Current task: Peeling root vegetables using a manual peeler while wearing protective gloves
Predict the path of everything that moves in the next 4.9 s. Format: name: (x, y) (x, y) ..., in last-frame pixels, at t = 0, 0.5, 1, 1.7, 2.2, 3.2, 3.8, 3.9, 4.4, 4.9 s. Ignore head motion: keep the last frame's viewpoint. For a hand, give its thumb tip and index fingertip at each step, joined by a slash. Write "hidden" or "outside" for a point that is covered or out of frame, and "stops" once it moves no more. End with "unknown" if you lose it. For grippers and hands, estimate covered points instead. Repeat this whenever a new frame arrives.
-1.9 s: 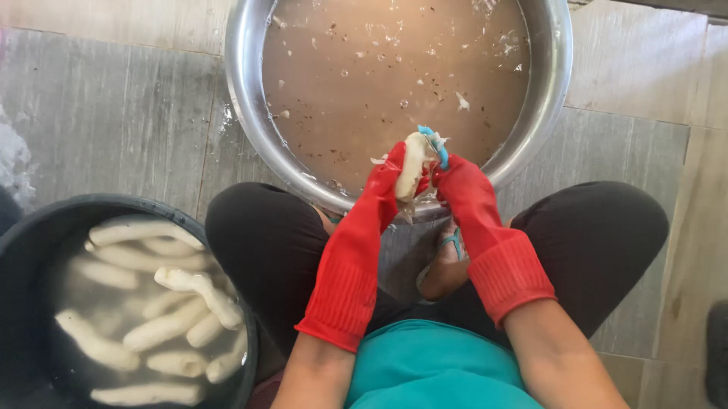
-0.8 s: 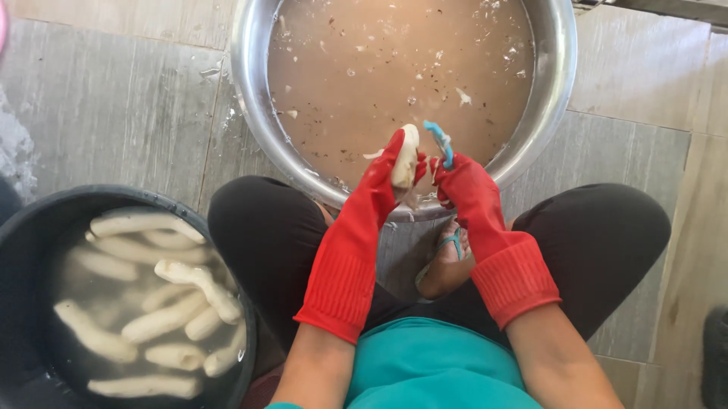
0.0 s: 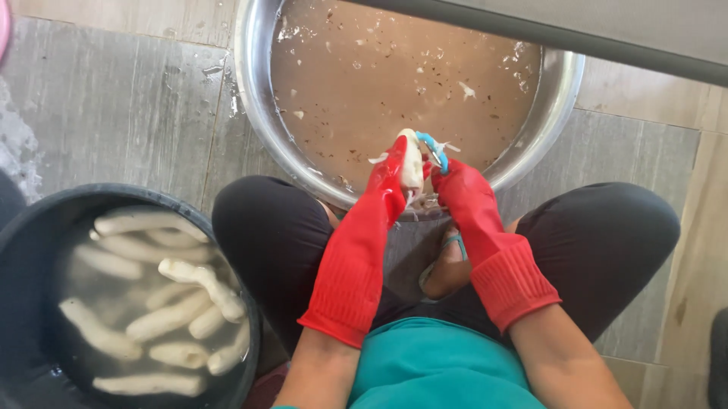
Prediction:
blue vegetable peeler: (436, 150) (425, 150) (421, 155) (438, 144) (451, 137) (443, 147) (451, 138) (443, 146) (459, 135) (438, 144)
left hand: (414, 141)/(412, 146) (397, 151)/(408, 147) (396, 148)/(409, 152) (399, 138)/(418, 162) (406, 142)/(419, 170) (407, 145)/(413, 154) (434, 153)/(423, 154) (433, 158)/(421, 153) (432, 171)/(420, 147) (434, 168)/(421, 145)
right hand: (438, 179)/(432, 180) (419, 179)/(425, 184) (423, 172)/(427, 178) (442, 167)/(432, 169) (445, 159)/(444, 175) (446, 169)/(439, 180) (437, 159)/(443, 170) (436, 182)/(441, 188) (450, 156)/(447, 165) (444, 175)/(436, 181)

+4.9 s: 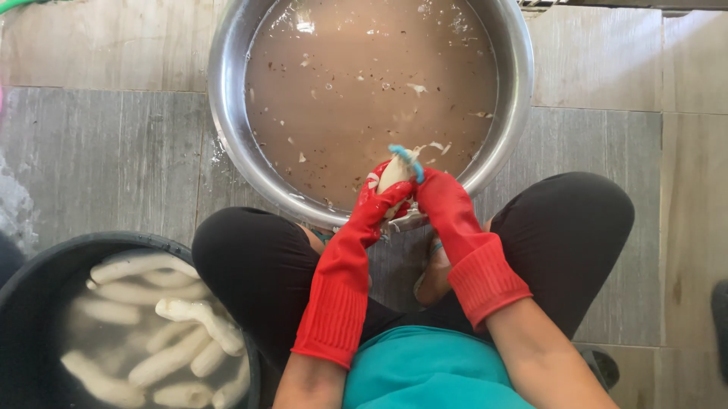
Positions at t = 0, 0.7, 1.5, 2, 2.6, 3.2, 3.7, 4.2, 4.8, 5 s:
white peeled root vegetable: (394, 180) (385, 175) (402, 172) (387, 174) (378, 179) (389, 181) stops
blue vegetable peeler: (409, 160) (397, 174) (424, 158) (395, 178) (382, 190) (395, 184) (411, 169) (400, 176) (413, 162) (399, 174)
left hand: (407, 184)/(394, 164) (402, 181)/(379, 158) (418, 192)/(403, 154) (370, 151)/(383, 166) (364, 171)/(368, 171) (399, 173)/(385, 179) (377, 174)/(389, 187) (375, 165)/(387, 178) (380, 170)/(392, 187) (378, 166)/(390, 184)
right hand: (420, 189)/(414, 195) (403, 196)/(407, 201) (421, 182)/(426, 193) (399, 206)/(401, 204) (396, 213)/(392, 213) (396, 200)/(409, 217) (417, 193)/(416, 201) (394, 199)/(399, 204) (407, 185)/(411, 197) (412, 204)/(406, 209)

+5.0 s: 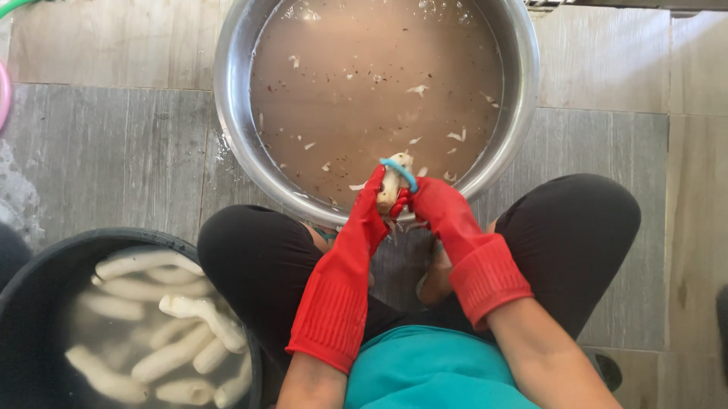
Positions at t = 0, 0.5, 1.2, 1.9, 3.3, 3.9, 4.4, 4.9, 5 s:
white peeled root vegetable: (391, 183) (395, 184) (393, 184) (398, 190) (390, 193) (390, 188) (380, 178) stops
blue vegetable peeler: (403, 173) (420, 156) (427, 156) (415, 161) (403, 173) (407, 165) (412, 148) (385, 177) (388, 178)
left hand: (381, 164)/(394, 182) (392, 170)/(398, 183) (390, 171)/(397, 182) (386, 172)/(406, 187) (357, 216)/(355, 218) (396, 186)/(404, 193) (369, 158)/(385, 170) (358, 165)/(374, 165) (362, 164)/(378, 167)
right hand: (415, 202)/(409, 207) (417, 178)/(418, 191) (422, 182)/(423, 191) (415, 181)/(423, 189) (407, 193)/(415, 199) (407, 180)/(418, 190) (401, 174)/(412, 188) (395, 221)/(393, 212) (397, 220)/(399, 213)

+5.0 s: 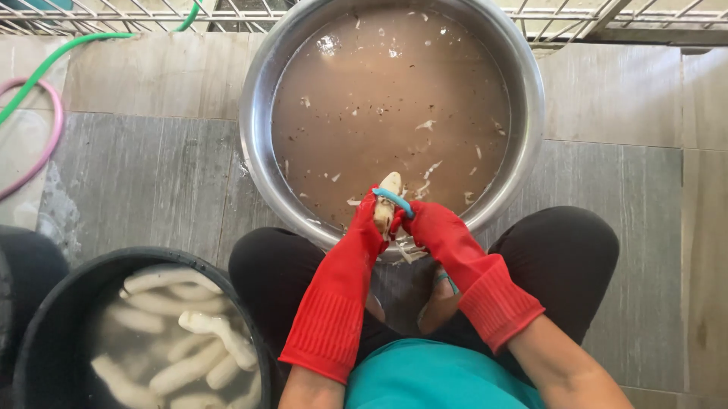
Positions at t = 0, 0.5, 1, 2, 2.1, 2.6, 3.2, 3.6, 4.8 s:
white peeled root vegetable: (387, 201) (399, 206) (400, 204) (396, 193) (395, 193) (398, 193) (395, 183) (401, 189) (412, 196)
blue vegetable peeler: (397, 200) (418, 179) (425, 178) (406, 203) (402, 206) (424, 179) (408, 201) (416, 195) (445, 171)
left hand: (373, 187)/(389, 189) (389, 191)/(401, 206) (388, 187)/(406, 203) (394, 169)/(399, 187) (387, 171)/(404, 185) (380, 183)/(396, 190) (387, 186)/(388, 179) (381, 189)/(384, 192) (409, 196)/(400, 184)
right hand: (405, 241)/(407, 234) (420, 200)/(423, 210) (424, 198)/(426, 208) (412, 224)/(419, 223) (413, 225)/(419, 223) (414, 200)/(424, 211) (412, 219)/(422, 220) (417, 208)/(424, 216) (441, 193)/(445, 204)

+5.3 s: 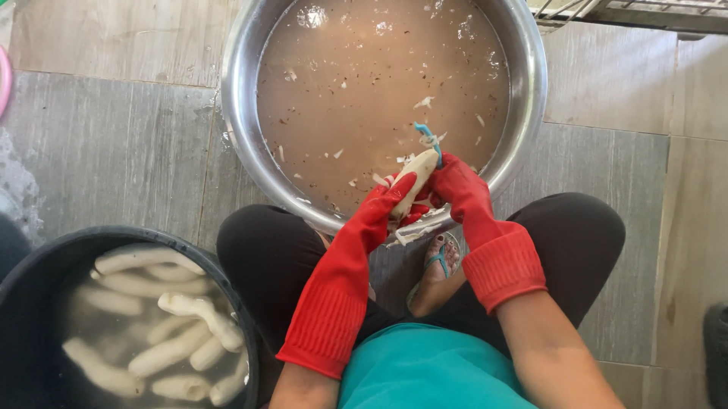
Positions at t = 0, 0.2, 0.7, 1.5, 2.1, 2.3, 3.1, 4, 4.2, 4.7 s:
white peeled root vegetable: (414, 181) (413, 174) (394, 179) (393, 187) (400, 187) (399, 191) (396, 190) (411, 205) (405, 197) (399, 176)
blue vegetable peeler: (431, 142) (437, 134) (421, 142) (412, 167) (422, 160) (413, 165) (410, 172) (428, 160) stops
left hand: (404, 176)/(411, 176) (393, 163)/(389, 169) (388, 149)/(407, 162) (399, 164)/(412, 172) (389, 161)/(406, 172) (391, 163)/(410, 172) (393, 173)/(403, 179) (407, 176)/(419, 194) (407, 179)/(410, 182) (417, 175)/(402, 163)
right hand: (426, 175)/(424, 179) (434, 168)/(433, 165) (416, 164)/(423, 171) (416, 194)/(420, 201) (425, 182)/(429, 187) (422, 189)/(424, 187) (417, 190)/(423, 197) (433, 182)/(427, 188) (423, 181)/(428, 192) (429, 186)/(429, 198)

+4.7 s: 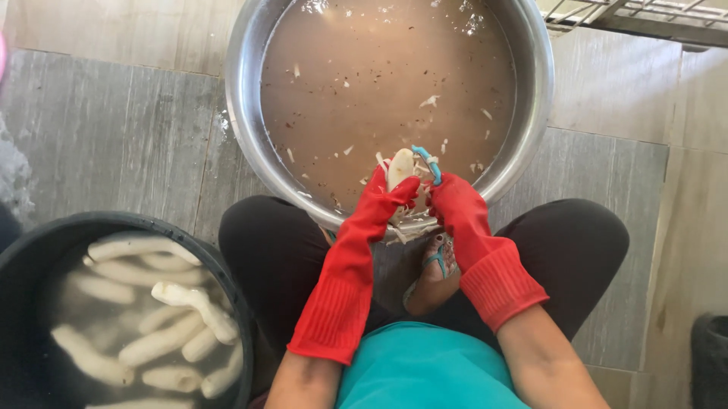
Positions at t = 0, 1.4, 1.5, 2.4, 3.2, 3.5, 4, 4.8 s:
white peeled root vegetable: (400, 176) (390, 187) (391, 189) (396, 191) (402, 178) (400, 177) (403, 190) (399, 186)
blue vegetable peeler: (429, 161) (408, 165) (408, 170) (411, 167) (422, 170) (418, 160) (427, 159) (411, 180)
left hand: (418, 176)/(403, 164) (404, 191)/(399, 183) (406, 193)/(400, 186) (414, 203)/(405, 190) (418, 185)/(405, 161) (405, 182)/(397, 162) (402, 167)/(422, 178) (428, 189)/(423, 169)
right hand: (429, 187)/(427, 199) (416, 189)/(418, 189) (417, 186)/(418, 189) (417, 192)/(418, 195) (422, 191)/(424, 206) (417, 183)/(420, 191) (423, 184)/(425, 186) (419, 199)/(421, 205)

